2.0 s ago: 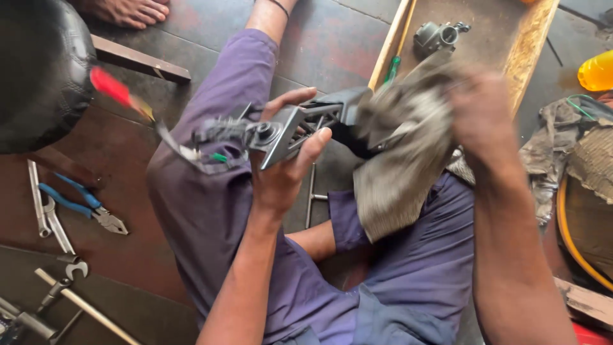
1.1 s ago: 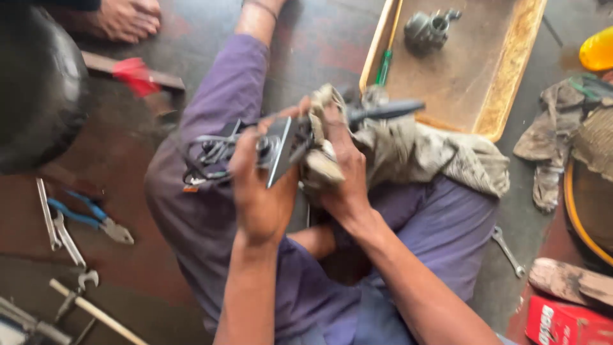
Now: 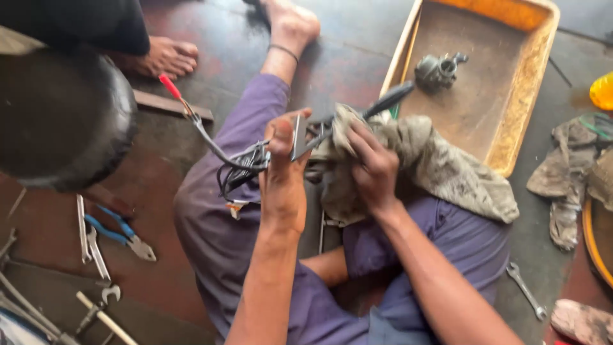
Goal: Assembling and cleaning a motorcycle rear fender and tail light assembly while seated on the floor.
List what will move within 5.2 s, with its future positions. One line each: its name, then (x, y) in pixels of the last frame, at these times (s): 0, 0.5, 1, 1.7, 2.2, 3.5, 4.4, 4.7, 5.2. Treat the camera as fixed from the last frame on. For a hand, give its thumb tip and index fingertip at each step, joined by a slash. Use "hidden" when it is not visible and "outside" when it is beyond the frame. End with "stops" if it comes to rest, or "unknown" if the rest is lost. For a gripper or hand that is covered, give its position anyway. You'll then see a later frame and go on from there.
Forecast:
black motorcycle rear fender assembly with indicators: (321, 132) (343, 130) (318, 109) (315, 112) (304, 108) (297, 112) (295, 117) (304, 135) (346, 122)
dirty beige cleaning rag: (407, 158) (421, 170) (402, 149) (375, 140) (357, 138) (364, 137) (440, 149) (411, 162) (389, 167)
left hand: (285, 124)/(303, 113) (282, 123)/(308, 113) (248, 92)/(263, 76) (243, 105)/(267, 100) (239, 104)/(253, 101) (263, 99)/(272, 98) (228, 104)/(246, 101) (255, 128)/(281, 115) (275, 185)/(276, 182)
right hand: (355, 151)/(345, 126) (347, 177)/(356, 154) (320, 149)/(328, 125) (299, 181)/(295, 162) (326, 138)/(337, 112) (315, 159)/(322, 133) (393, 136)/(401, 146) (366, 146)/(376, 134) (391, 128)/(386, 125)

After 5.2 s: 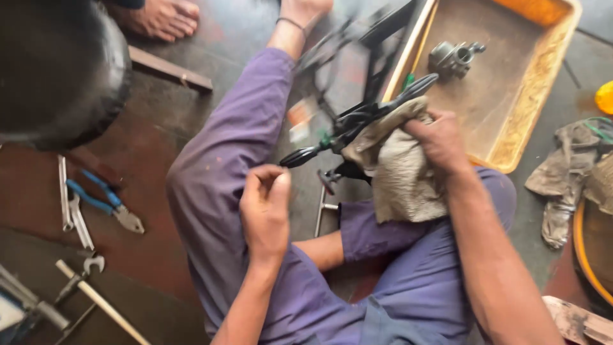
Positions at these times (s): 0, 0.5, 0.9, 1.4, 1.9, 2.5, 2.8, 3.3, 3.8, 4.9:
black motorcycle rear fender assembly with indicators: (359, 115) (332, 155) (324, 164) (343, 171) (343, 173) (330, 159) (338, 161) stops
dirty beige cleaning rag: (400, 165) (406, 157) (498, 185) (416, 199) (418, 202) (424, 187) (429, 186) (429, 192) (432, 188) (428, 192)
left hand: (284, 177)/(284, 173) (331, 164)/(328, 140) (318, 158)/(320, 140) (345, 171)/(349, 150) (338, 167)/(345, 149) (336, 155)/(333, 136) (334, 152)/(327, 131) (339, 157)/(338, 139) (341, 156)/(336, 139) (344, 162)/(341, 137)
right hand: (406, 124)/(400, 120) (436, 133)/(443, 144) (416, 223)/(420, 201) (389, 252)/(367, 228) (388, 261)/(371, 237) (345, 193)/(346, 161) (381, 208)/(378, 184) (350, 206)/(337, 188) (370, 185)/(377, 160) (365, 196)/(364, 171)

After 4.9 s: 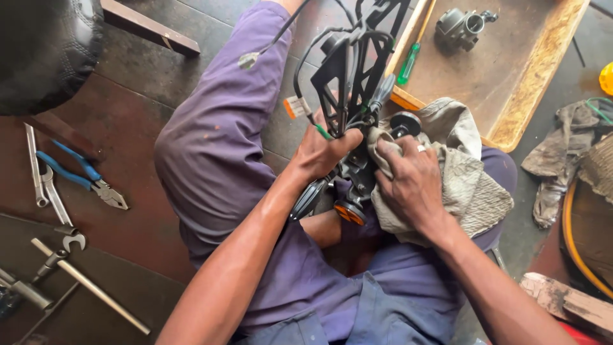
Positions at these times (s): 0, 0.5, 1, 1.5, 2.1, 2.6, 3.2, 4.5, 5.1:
black motorcycle rear fender assembly with indicators: (354, 129) (357, 130) (359, 133) (359, 133) (360, 133) (345, 123) (326, 112) (348, 116) (358, 116)
dirty beige cleaning rag: (445, 171) (448, 170) (445, 170) (451, 171) (449, 171) (452, 173) (451, 170) (471, 192) (491, 195)
left hand: (359, 133)/(356, 105) (360, 128)/(356, 99) (356, 132)/(356, 107) (356, 129)/(352, 100) (358, 130)/(352, 98) (340, 120)/(337, 80) (315, 101)/(320, 75) (348, 124)/(329, 86) (356, 115)/(358, 92)
right hand: (377, 171)/(378, 144) (384, 193)/(378, 170) (378, 199)/(367, 172) (383, 210)/(372, 192) (380, 205)/(371, 182) (383, 183)/(378, 146) (390, 184)/(383, 166) (390, 161)/(388, 140) (416, 141)/(416, 121)

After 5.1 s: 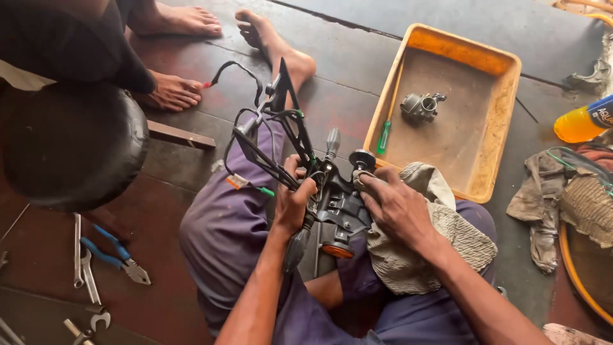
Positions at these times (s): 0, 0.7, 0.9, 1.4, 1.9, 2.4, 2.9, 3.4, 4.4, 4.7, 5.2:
black motorcycle rear fender assembly with indicators: (316, 184) (306, 180) (301, 186) (304, 185) (300, 186) (289, 186) (290, 176) (284, 169) (291, 185) (296, 191) (301, 196)
dirty beige cleaning rag: (431, 235) (425, 226) (418, 227) (399, 218) (461, 230) (308, 266) (321, 250) (324, 245) (370, 217) (377, 226) (355, 217)
left hand: (314, 183)/(313, 166) (299, 179)/(300, 164) (290, 175)/(290, 179) (299, 175)/(297, 177) (285, 183)/(291, 169) (282, 185)/(276, 175) (281, 181)/(270, 164) (276, 172)/(264, 158) (298, 186)/(298, 179) (302, 188)/(296, 175) (300, 184)/(298, 170)
right hand: (364, 198)/(362, 183) (356, 240)/(353, 221) (361, 228)/(363, 215) (358, 189)/(366, 186) (554, 209)/(531, 197) (294, 243)/(306, 212) (325, 257)/(342, 240) (311, 267)/(316, 242) (307, 210)/(310, 193) (318, 220)/(314, 195) (322, 193)/(320, 178)

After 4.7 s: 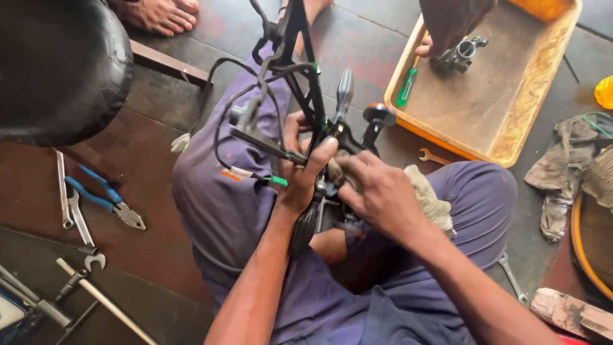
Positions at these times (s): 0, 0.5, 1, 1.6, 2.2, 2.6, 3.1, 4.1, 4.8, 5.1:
black motorcycle rear fender assembly with indicators: (326, 149) (331, 154) (328, 159) (328, 172) (356, 154) (319, 160) (337, 182) (363, 176) (346, 171) (343, 174)
dirty beige cleaning rag: (417, 196) (393, 184) (377, 149) (481, 170) (424, 200) (399, 247) (345, 153) (383, 107) (385, 136) (393, 208)
left hand: (334, 145)/(327, 129) (332, 140)/(330, 123) (342, 148)/(338, 128) (314, 146)/(310, 129) (339, 158)/(331, 147) (296, 120)/(308, 123) (334, 159)/(355, 150) (358, 131)/(373, 130) (314, 113)/(360, 115) (304, 106)/(352, 107)
right hand: (346, 183)/(344, 154) (357, 153)/(356, 135) (364, 85)/(362, 82) (474, 138)/(464, 128) (407, 209)/(429, 180) (453, 309)/(428, 306) (347, 132)/(349, 90) (373, 123)/(384, 84) (371, 148)/(395, 94) (380, 265)/(370, 216)

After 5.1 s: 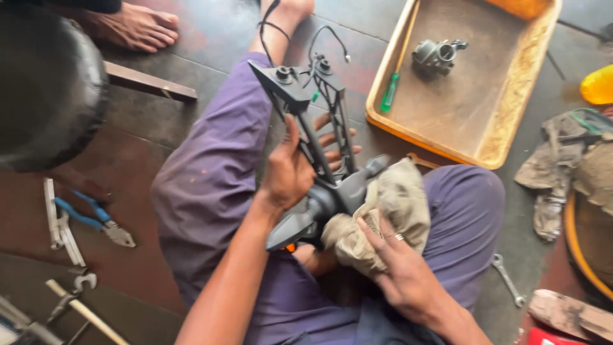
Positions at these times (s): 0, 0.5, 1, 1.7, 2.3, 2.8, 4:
black motorcycle rear fender assembly with indicators: (330, 180) (328, 162) (346, 140) (310, 144) (302, 156) (330, 155) (337, 162)
dirty beige cleaning rag: (383, 213) (362, 198) (368, 205) (412, 174) (438, 187) (375, 203) (391, 216)
left hand: (285, 113)/(337, 110) (273, 100)/(324, 98) (261, 89)/(318, 88) (266, 104)/(277, 117) (294, 116)/(300, 116) (327, 149)/(328, 109) (344, 153)/(347, 105)
right hand: (372, 270)/(360, 221) (338, 200)/(369, 160) (356, 198)/(386, 159) (359, 181)/(391, 149) (474, 152)/(520, 133) (334, 242)/(337, 205) (345, 207)/(346, 191)

